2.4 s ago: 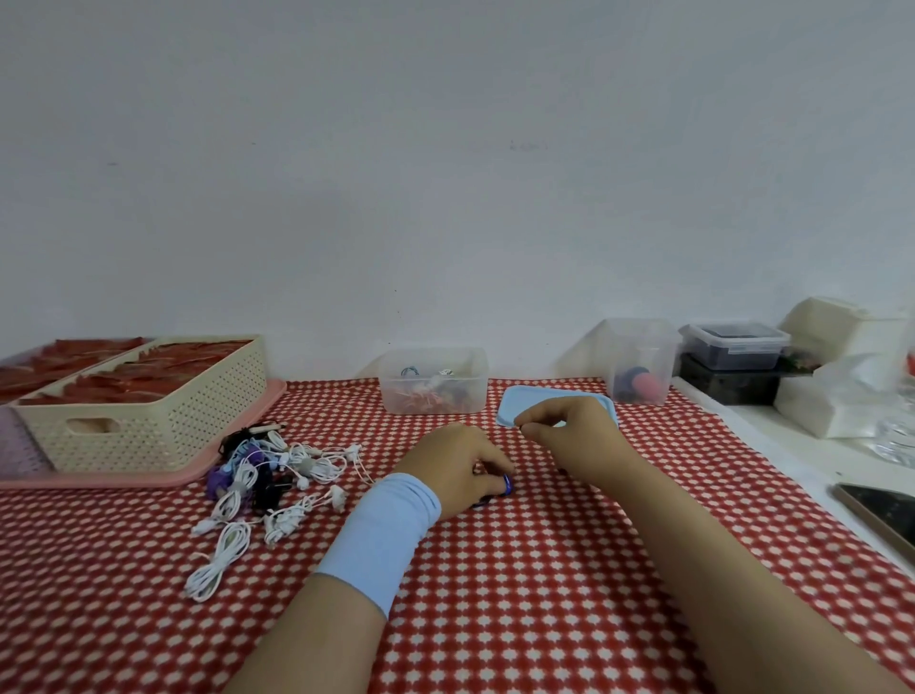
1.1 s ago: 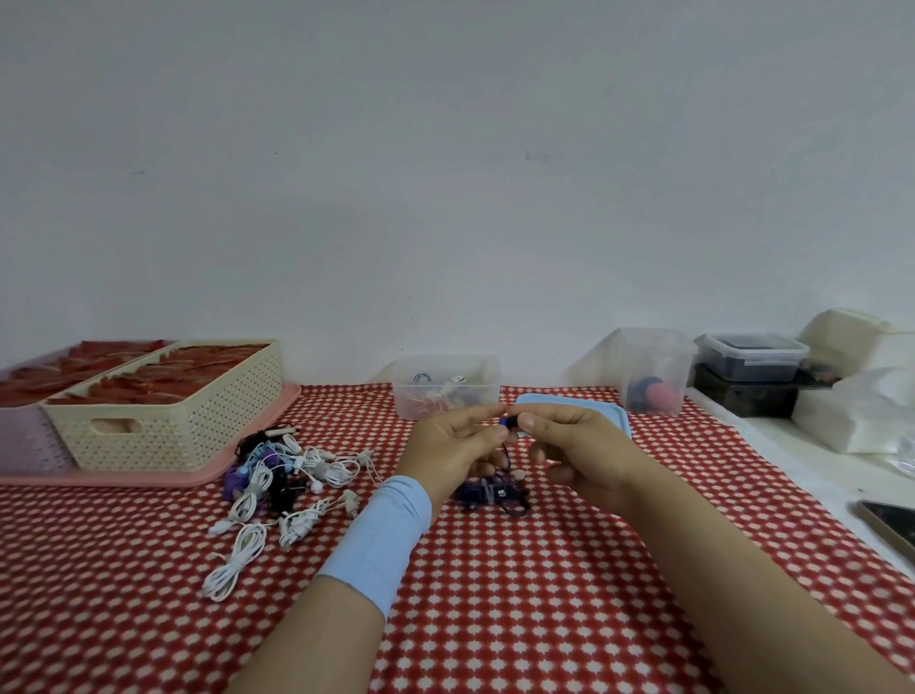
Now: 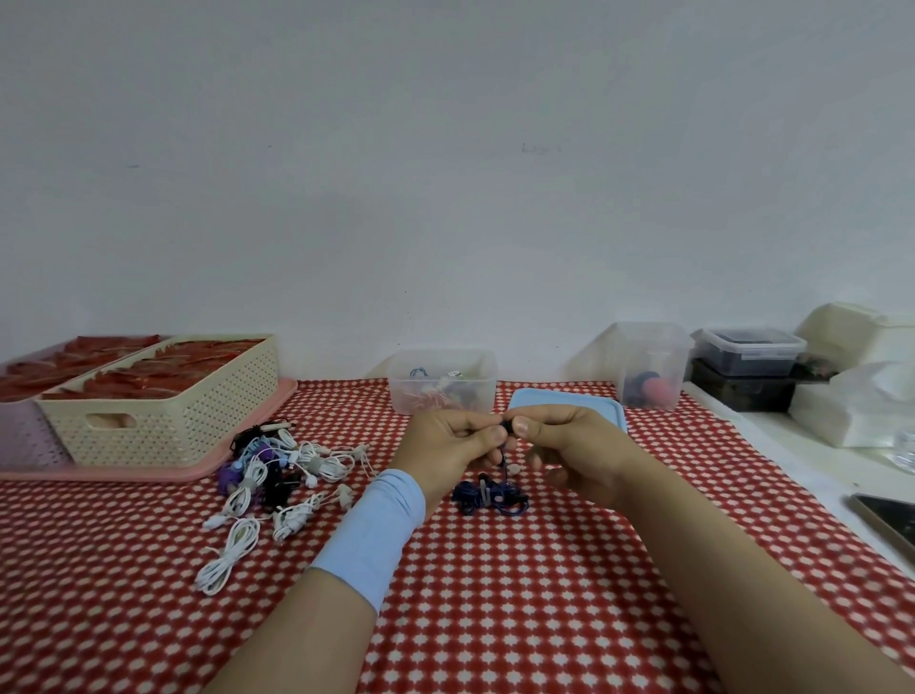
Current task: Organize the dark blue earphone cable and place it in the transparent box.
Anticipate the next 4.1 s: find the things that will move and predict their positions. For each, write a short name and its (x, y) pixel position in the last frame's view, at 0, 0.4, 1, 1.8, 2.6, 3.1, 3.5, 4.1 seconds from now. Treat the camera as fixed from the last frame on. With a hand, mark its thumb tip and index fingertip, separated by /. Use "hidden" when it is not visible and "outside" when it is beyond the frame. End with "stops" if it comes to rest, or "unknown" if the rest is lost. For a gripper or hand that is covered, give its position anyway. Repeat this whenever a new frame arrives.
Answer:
dark blue earphones: (490, 494) (491, 494) (491, 494) (491, 494) (489, 495) (487, 479) (485, 468) (468, 388)
left hand: (498, 436)/(510, 423) (491, 434)/(496, 426) (500, 431)/(501, 430) (494, 433)/(503, 427) (479, 428)/(484, 422) (468, 442)/(472, 416) (469, 435)/(466, 416) (462, 392)/(461, 379)
right hand: (511, 427)/(495, 424) (511, 427)/(499, 424) (509, 431)/(503, 426) (512, 422)/(498, 420) (514, 413)/(503, 419) (496, 486)/(494, 467) (497, 470)/(495, 461) (485, 388)/(485, 392)

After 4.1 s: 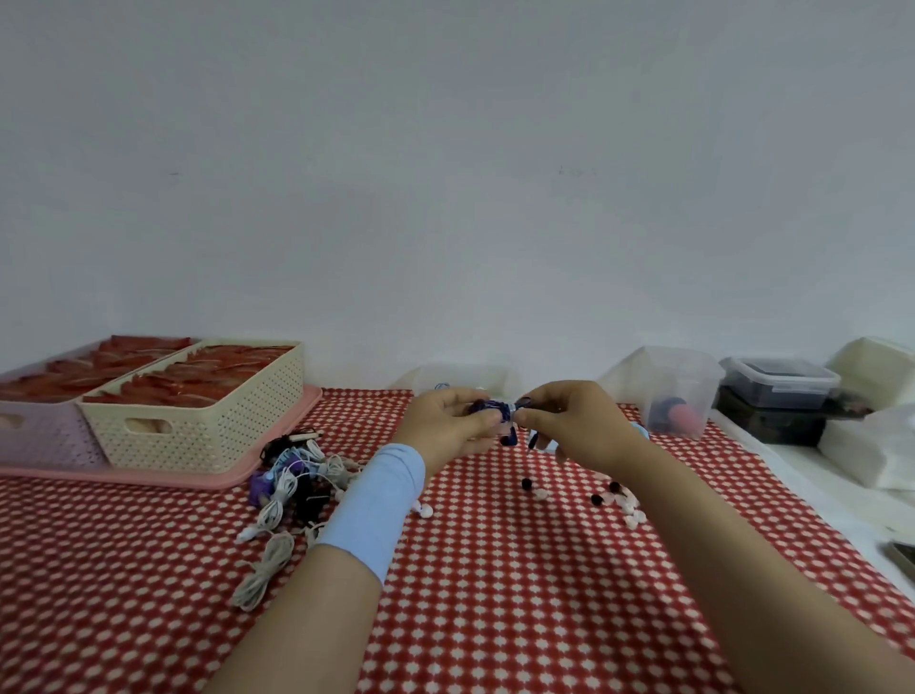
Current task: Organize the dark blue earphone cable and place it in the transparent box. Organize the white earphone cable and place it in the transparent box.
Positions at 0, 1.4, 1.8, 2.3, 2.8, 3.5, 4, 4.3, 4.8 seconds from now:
dark blue earphones: (500, 412) (474, 388) stops
white earphones: (340, 474) (340, 474) (351, 471) (450, 439) (439, 513) (455, 518) (466, 517) (463, 518) (472, 527)
left hand: (494, 415)/(492, 402) (388, 430)/(397, 434) (349, 472)/(379, 425) (459, 411)/(464, 415) (453, 455)/(454, 466) (505, 475)/(524, 474) (506, 446)/(528, 451) (508, 433)/(522, 435) (522, 442)/(537, 444)
right hand: (517, 412)/(517, 415) (383, 475)/(401, 458) (396, 423)/(399, 434) (485, 415)/(486, 431) (555, 455)/(538, 454) (538, 463)/(526, 468) (544, 455)/(537, 459) (538, 453)/(533, 450) (544, 446)/(526, 446)

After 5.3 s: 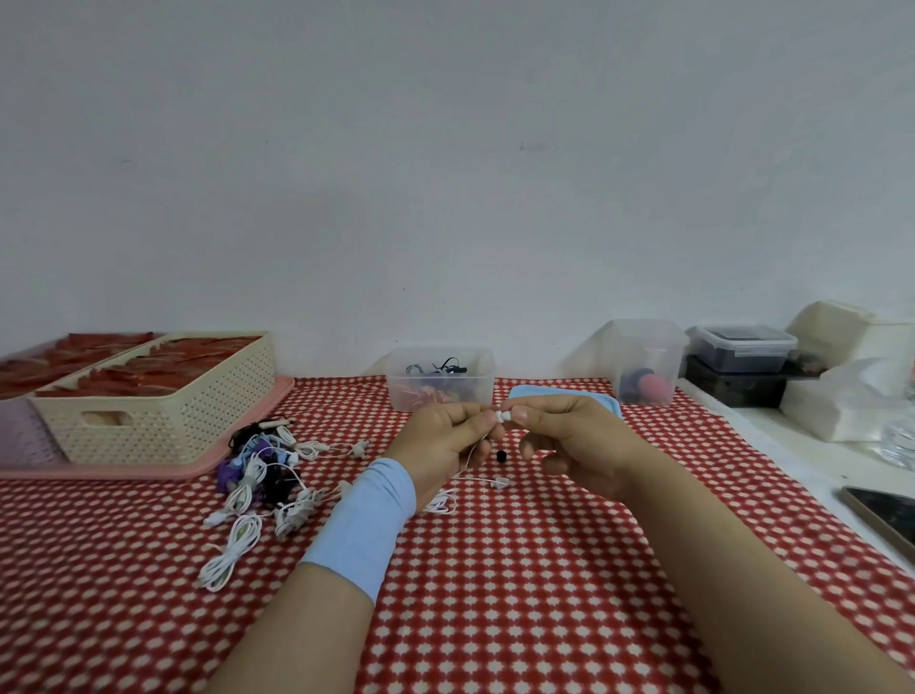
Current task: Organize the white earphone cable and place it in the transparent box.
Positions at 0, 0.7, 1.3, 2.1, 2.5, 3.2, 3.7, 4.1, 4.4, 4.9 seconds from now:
white earphones: (442, 499) (440, 501) (441, 501) (440, 503) (439, 501) (437, 503) (436, 504) (437, 505) (441, 507) (485, 489)
left hand: (494, 416)/(508, 417) (498, 417)/(506, 417) (495, 423)/(502, 421) (499, 418)/(505, 421) (503, 436)/(511, 438) (499, 450)/(505, 429) (492, 458)/(491, 440) (487, 462)/(488, 447) (484, 442)/(488, 441) (504, 470)/(510, 460)
right hand: (511, 416)/(493, 418) (512, 418)/(500, 415) (506, 424)/(502, 417) (511, 410)/(501, 406) (507, 440)/(499, 441) (572, 467)/(561, 463) (574, 460)/(577, 459) (588, 489)/(586, 476) (549, 457)/(542, 458) (519, 452)/(517, 448)

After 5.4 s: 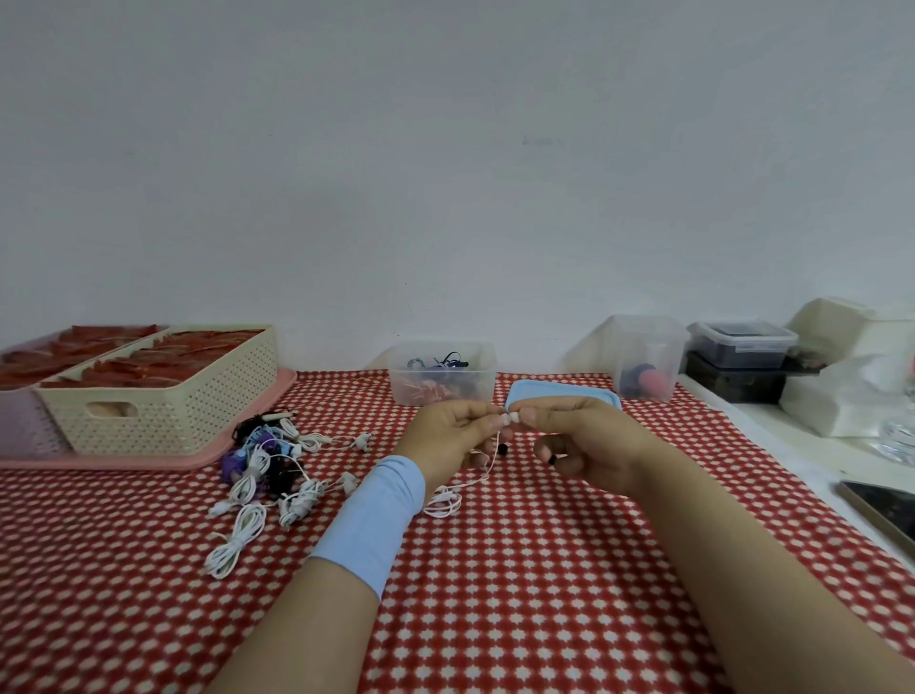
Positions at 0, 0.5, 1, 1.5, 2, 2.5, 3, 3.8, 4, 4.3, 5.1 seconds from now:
white earphones: (445, 499) (445, 501) (442, 499) (442, 498) (443, 498) (442, 498) (423, 500) (426, 499) (425, 500) (440, 496) (428, 339)
left hand: (501, 422)/(507, 415) (507, 428)/(517, 427) (497, 426)/(500, 421) (500, 426)/(501, 421) (506, 430)/(513, 427) (512, 426)/(514, 424) (456, 393)/(456, 362) (437, 433)/(434, 424) (446, 440)/(447, 427) (437, 507)/(429, 485) (418, 338)/(421, 333)
right hand: (519, 419)/(503, 419) (517, 431)/(501, 430) (516, 417)/(502, 424) (508, 418)/(502, 422) (512, 431)/(495, 435) (514, 421)/(503, 427) (502, 440)/(483, 440) (469, 472)/(463, 463) (468, 472)/(465, 465) (484, 447)/(453, 417) (471, 320)/(468, 330)

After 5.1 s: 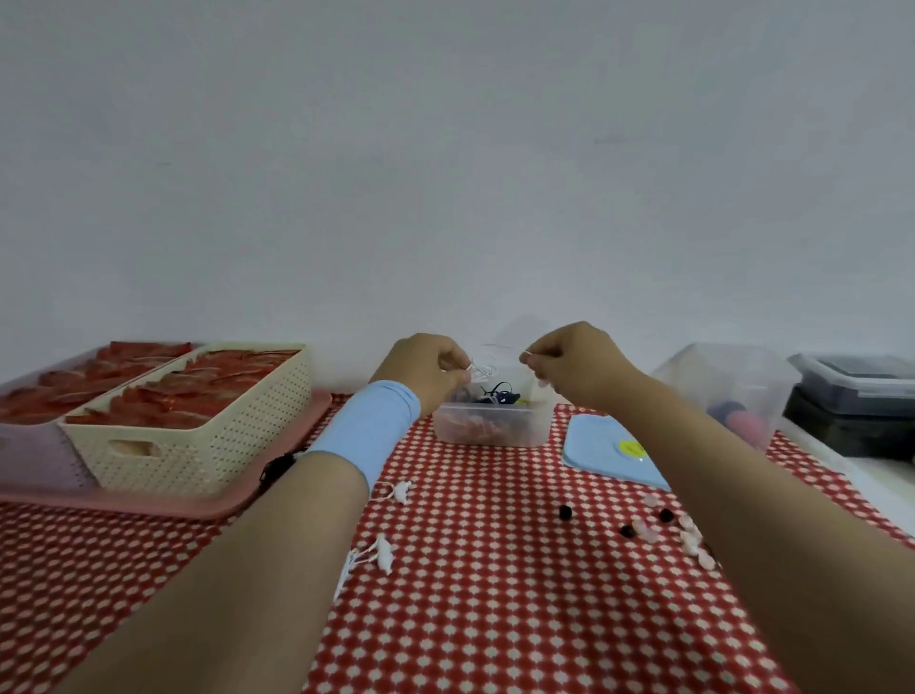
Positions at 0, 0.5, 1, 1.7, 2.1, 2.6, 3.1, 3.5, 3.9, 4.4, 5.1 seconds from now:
white earphones: (478, 375) (465, 392) stops
white earphones: (348, 491) (348, 491) (348, 491) (340, 499) (409, 450) (543, 481) (495, 538) (559, 530) (555, 522) (527, 527) (531, 544)
left hand: (466, 373)/(469, 367) (457, 365)/(466, 360) (436, 369)/(447, 360) (347, 480)/(356, 484) (403, 421)/(404, 442) (533, 455)/(529, 471) (529, 473)/(544, 485) (560, 514)/(576, 509) (564, 491)/(575, 476) (556, 474)/(561, 458) (573, 484)/(579, 477)
right hand: (529, 353)/(524, 364) (523, 361)/(507, 348) (479, 374)/(455, 377) (392, 502)/(387, 501) (433, 452)/(420, 451) (583, 478)/(582, 496) (643, 504)/(625, 502) (634, 524)/(625, 523) (605, 477)/(588, 481) (588, 463)/(573, 459) (587, 488)/(565, 486)

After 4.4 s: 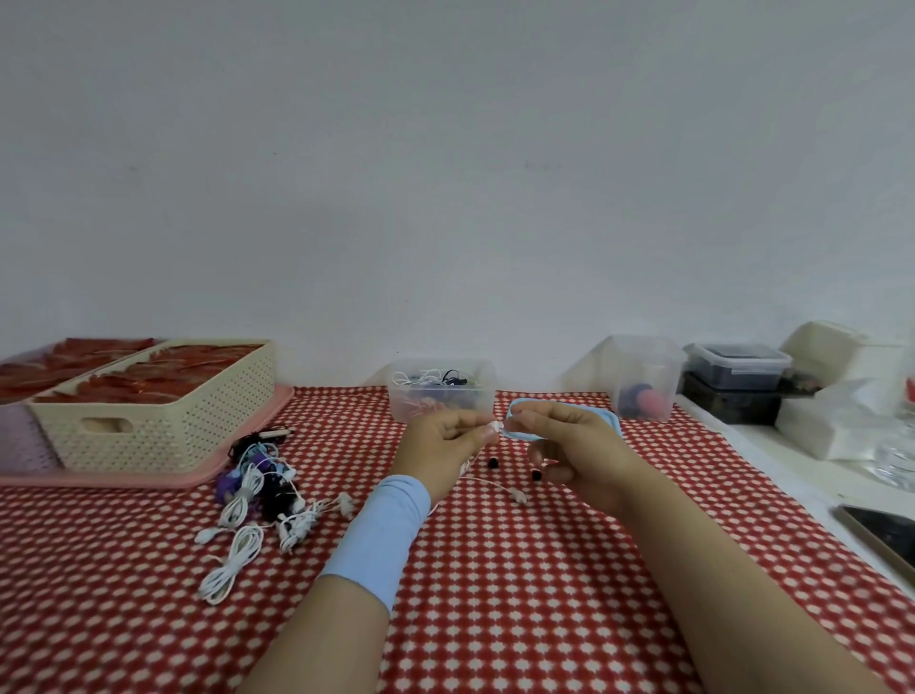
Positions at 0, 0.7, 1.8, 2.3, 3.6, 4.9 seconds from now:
white earphones: (469, 475) (471, 486) (499, 495) (487, 485) (486, 504) (486, 502)
left hand: (492, 429)/(496, 417) (504, 433)/(509, 429) (517, 465)/(518, 462) (508, 444)/(512, 437) (512, 446)/(522, 444) (510, 448)/(513, 438)
right hand: (517, 419)/(506, 418) (515, 437)/(498, 436) (600, 506)/(604, 492) (529, 435)/(521, 441) (519, 445)/(506, 445) (515, 447)/(509, 442)

